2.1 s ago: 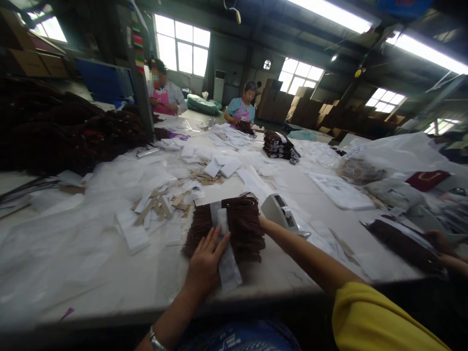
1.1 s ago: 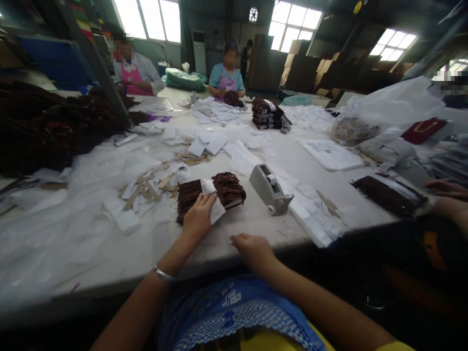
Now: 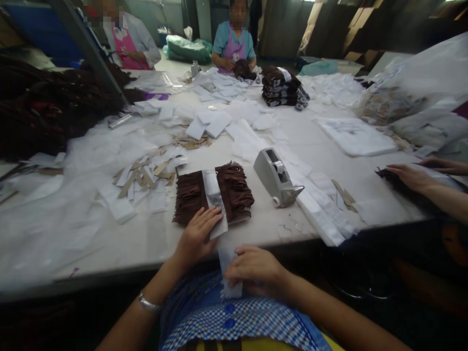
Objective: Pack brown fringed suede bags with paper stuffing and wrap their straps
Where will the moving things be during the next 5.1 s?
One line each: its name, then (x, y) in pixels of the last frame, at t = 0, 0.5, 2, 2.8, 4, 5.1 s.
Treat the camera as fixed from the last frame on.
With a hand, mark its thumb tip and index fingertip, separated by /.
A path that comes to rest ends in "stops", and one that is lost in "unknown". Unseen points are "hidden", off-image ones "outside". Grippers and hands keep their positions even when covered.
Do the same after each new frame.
brown fringed suede bag with wrapped strap: (213, 196) (211, 197) (203, 205) (209, 201) stops
left hand: (216, 232)/(224, 215) (214, 228)/(223, 211) (211, 236)/(219, 224) (212, 221)/(213, 209) (218, 216)/(220, 195) (218, 216)/(220, 195)
right hand: (237, 284)/(225, 280) (236, 325)/(229, 318) (236, 262)/(220, 265) (211, 179)/(207, 165) (293, 178)/(289, 183) (286, 198)/(282, 197)

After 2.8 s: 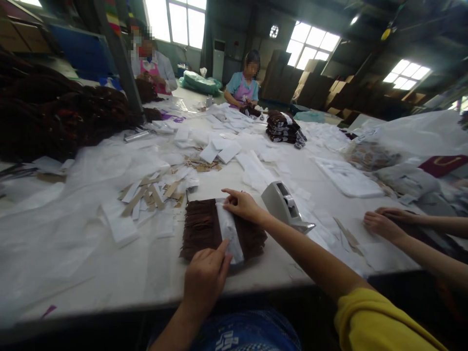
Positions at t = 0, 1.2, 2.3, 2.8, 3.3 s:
left hand: (228, 255)/(229, 241) (229, 248)/(233, 225) stops
right hand: (225, 207)/(221, 192) (305, 215)/(301, 219) (307, 237)/(300, 235) (225, 210)/(227, 208) (221, 202)/(224, 194)

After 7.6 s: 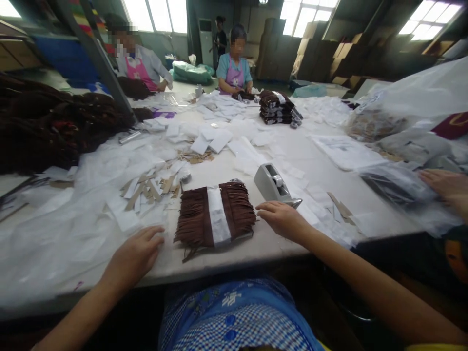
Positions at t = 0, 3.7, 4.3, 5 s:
brown suede bag with long loose strap: hidden outside (188, 141) (217, 142)
right hand: (263, 215)/(256, 216) (133, 94)/(142, 67) (206, 141)/(205, 136) (225, 144)/(224, 134)

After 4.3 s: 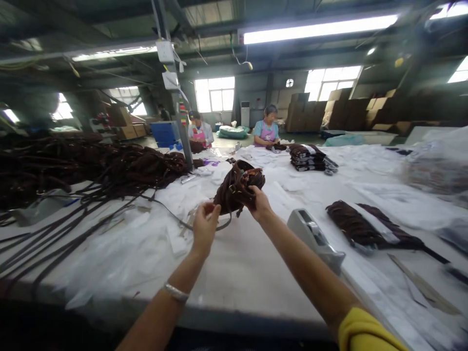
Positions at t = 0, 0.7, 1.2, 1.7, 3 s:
brown suede bag with long loose strap: (239, 187) (254, 187) (248, 197) (230, 225) (248, 211)
right hand: (248, 187)/(247, 183) (261, 189)/(259, 181) (263, 196)/(258, 189) (185, 279)/(171, 249) (232, 230)/(226, 238)

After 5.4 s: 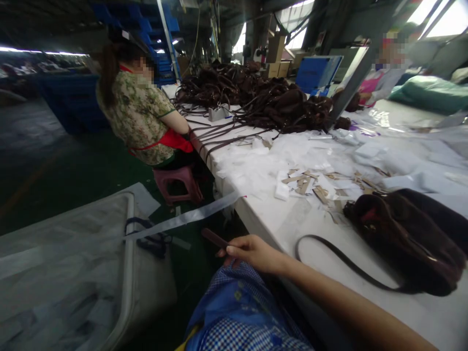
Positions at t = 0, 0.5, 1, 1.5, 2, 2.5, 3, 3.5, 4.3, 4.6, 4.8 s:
brown suede bag with long loose strap: (406, 239) (394, 237) (416, 233) (414, 232) (401, 231) (385, 225) (390, 227) (391, 226) (393, 228) stops
long translucent plastic strap sleeve: hidden (178, 206) (231, 233) (210, 234) (183, 243) (175, 239) (178, 244) (176, 239) (177, 241) (177, 240) (179, 235)
right hand: (225, 248)/(219, 257) (231, 250)/(222, 251) (243, 226)/(235, 231) (241, 229)/(236, 234) (245, 222)/(238, 226) (238, 237)/(236, 248) (244, 226)/(242, 238) (239, 236)/(235, 246) (240, 234)/(237, 243) (238, 236)/(236, 246) (238, 236)/(240, 250)

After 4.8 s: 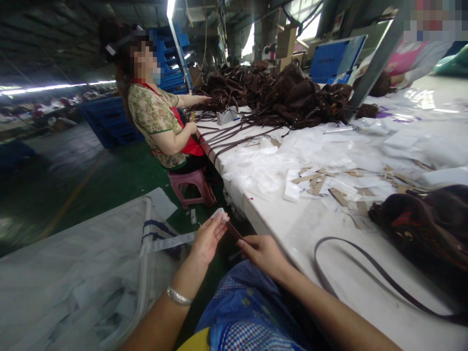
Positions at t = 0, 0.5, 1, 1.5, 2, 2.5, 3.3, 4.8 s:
brown suede bag with long loose strap: (426, 240) (427, 241) (435, 241) (444, 244) (410, 235) (425, 241) (436, 281) outside
long translucent plastic strap sleeve: (181, 239) (183, 237) (187, 242) (195, 242) (181, 244) (191, 244) (165, 226) (184, 241)
left hand: (222, 214)/(222, 213) (225, 216)/(224, 219) (232, 223)/(229, 228) (239, 228)/(237, 229) (219, 216)/(216, 218) (235, 230)/(234, 230) (207, 236)/(210, 230) (201, 219)/(199, 231)
right hand: (239, 241)/(242, 256) (240, 240)/(243, 254) (244, 232)/(244, 236) (242, 235)/(243, 240) (240, 236)/(237, 257) (241, 234)/(239, 257) (220, 250)/(208, 238) (270, 255)/(279, 252)

